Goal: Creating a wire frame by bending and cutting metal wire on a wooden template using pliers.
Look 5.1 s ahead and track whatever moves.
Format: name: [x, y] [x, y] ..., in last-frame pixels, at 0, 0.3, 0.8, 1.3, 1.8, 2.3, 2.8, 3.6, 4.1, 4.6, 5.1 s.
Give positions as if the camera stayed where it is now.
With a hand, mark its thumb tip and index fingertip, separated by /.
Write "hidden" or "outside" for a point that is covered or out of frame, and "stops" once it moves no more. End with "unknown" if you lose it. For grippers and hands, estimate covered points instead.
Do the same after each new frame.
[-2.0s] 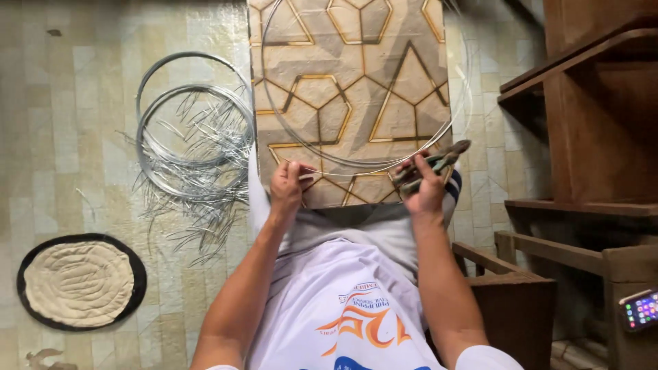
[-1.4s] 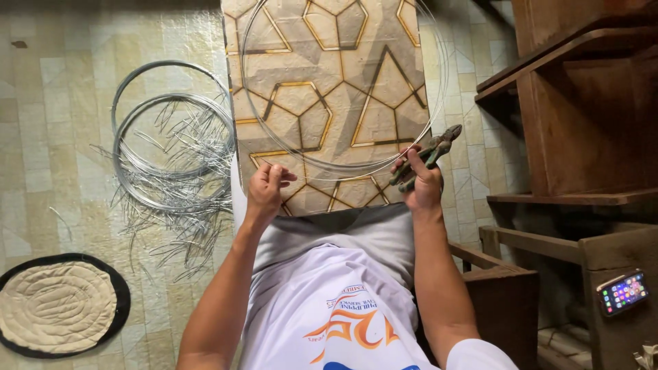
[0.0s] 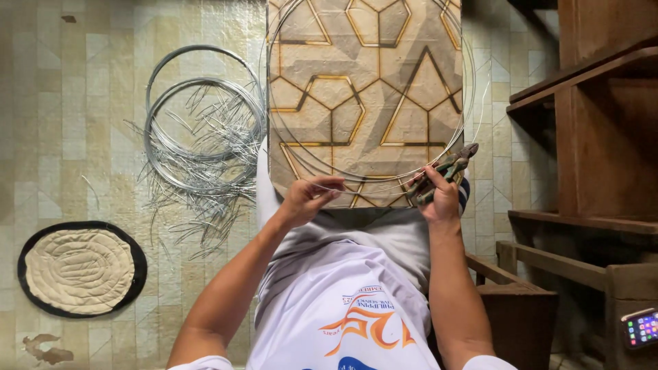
green-handled pliers: [444, 172] [438, 167] [410, 163] [414, 171] [415, 171] [414, 172] [414, 173] [416, 172] [412, 173] stops
thin silver wire loop: [367, 80] [366, 79] [363, 71] [366, 70] [366, 70] [365, 69] [367, 70] [371, 65] [371, 76] stops
left hand: [338, 195]/[343, 180] [337, 178]/[342, 175] [351, 168]/[358, 166] [351, 169]/[355, 167] [352, 170]/[357, 171] [356, 172]/[359, 172] [352, 171]/[353, 171] [356, 173]/[355, 170] [367, 180]/[375, 178] [370, 183]/[380, 179] [376, 175]/[368, 181]
right hand: [426, 167]/[429, 167] [420, 163]/[424, 163] [385, 160]/[390, 161] [391, 163]/[398, 166] [390, 164]/[396, 168] [392, 165]/[397, 168] [390, 165]/[396, 167] [390, 165]/[395, 170] stops

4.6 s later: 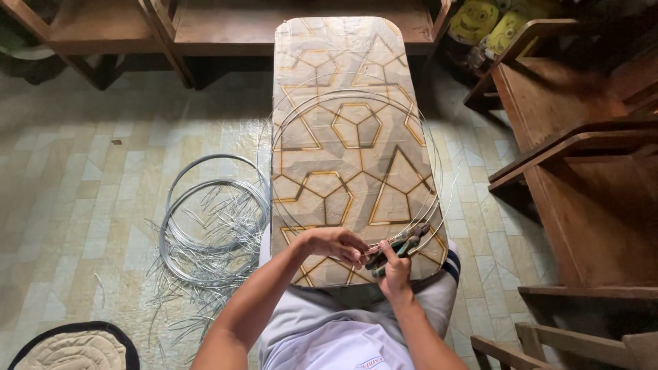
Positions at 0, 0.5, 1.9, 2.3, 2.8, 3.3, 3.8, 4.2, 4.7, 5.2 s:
green-handled pliers: [399, 248] [398, 244] [418, 228] [417, 230] [416, 228] [413, 232] [402, 241] [422, 234] [419, 241] [395, 279]
left hand: [362, 257]/[371, 254] [366, 251]/[361, 257] [358, 247]/[357, 261] [357, 250]/[355, 264] [358, 258]/[359, 268] [356, 258]/[351, 270] [374, 249]/[370, 248] [355, 253]/[352, 251] [353, 257]/[351, 253] [350, 251]/[346, 247]
right hand: [377, 241]/[381, 246] [379, 239]/[381, 244] [400, 222]/[402, 225] [404, 223]/[404, 228] [402, 221]/[404, 223] [399, 224]/[400, 227] [390, 232]/[387, 237] [400, 227]/[406, 229] [400, 234]/[403, 236] [387, 295]/[388, 285]

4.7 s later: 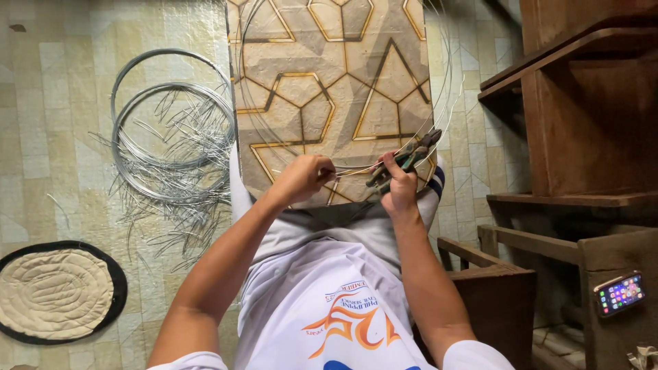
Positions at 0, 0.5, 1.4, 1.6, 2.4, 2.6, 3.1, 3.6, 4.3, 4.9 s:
green-handled pliers: [406, 160] [378, 202] [364, 198] [362, 198] [360, 200] [360, 199] [352, 201] [350, 202] [411, 153] [420, 155]
left hand: [333, 178]/[331, 174] [330, 173]/[326, 170] [331, 177]/[325, 175] [331, 177]/[325, 176] [331, 178]/[325, 177] [331, 179]/[325, 177] [355, 176]/[358, 169] [348, 170]/[347, 172] [313, 190]/[310, 187] [314, 181]/[323, 166]
right hand: [387, 152]/[390, 154] [369, 218]/[371, 207] [355, 211]/[357, 209] [351, 209]/[355, 210] [350, 214]/[353, 216] [347, 217]/[352, 214] [333, 212]/[345, 211] [341, 214]/[347, 216] [398, 146]/[396, 141] [408, 149]/[407, 146]

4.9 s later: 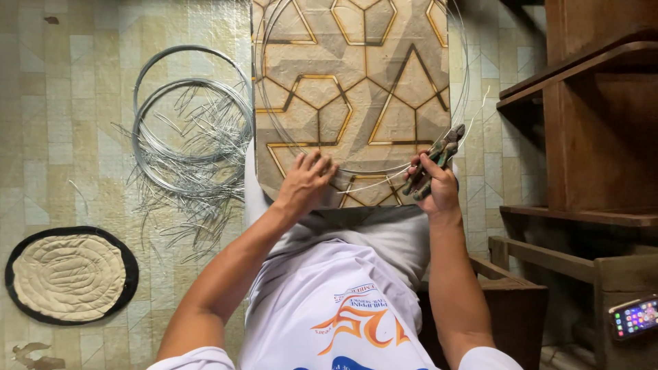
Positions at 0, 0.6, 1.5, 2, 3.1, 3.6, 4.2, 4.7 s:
green-handled pliers: [435, 161] [421, 186] [421, 166] stops
left hand: [326, 181]/[336, 166] [258, 120]/[261, 108] [319, 168]/[325, 170] [317, 170]/[322, 170] [335, 182]/[336, 180] [332, 178]/[332, 177] [339, 183]/[346, 181] [349, 191]/[352, 190]
right hand: [424, 155]/[422, 152] [411, 177]/[408, 175] [409, 155]/[410, 151] [397, 155]/[401, 151] [397, 157]/[402, 155] stops

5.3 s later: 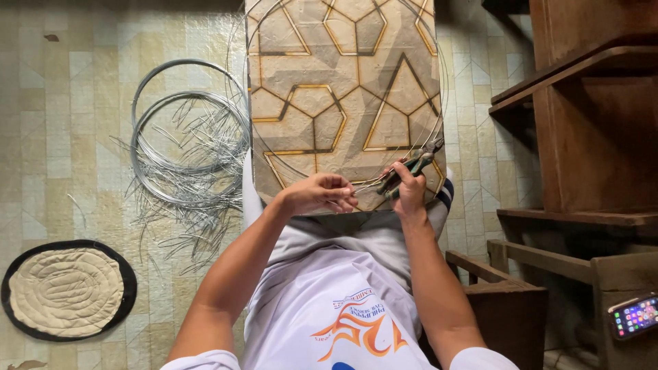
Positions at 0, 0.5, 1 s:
right hand: [391, 162]/[397, 161] [389, 163]/[396, 163] [406, 153]/[395, 160]

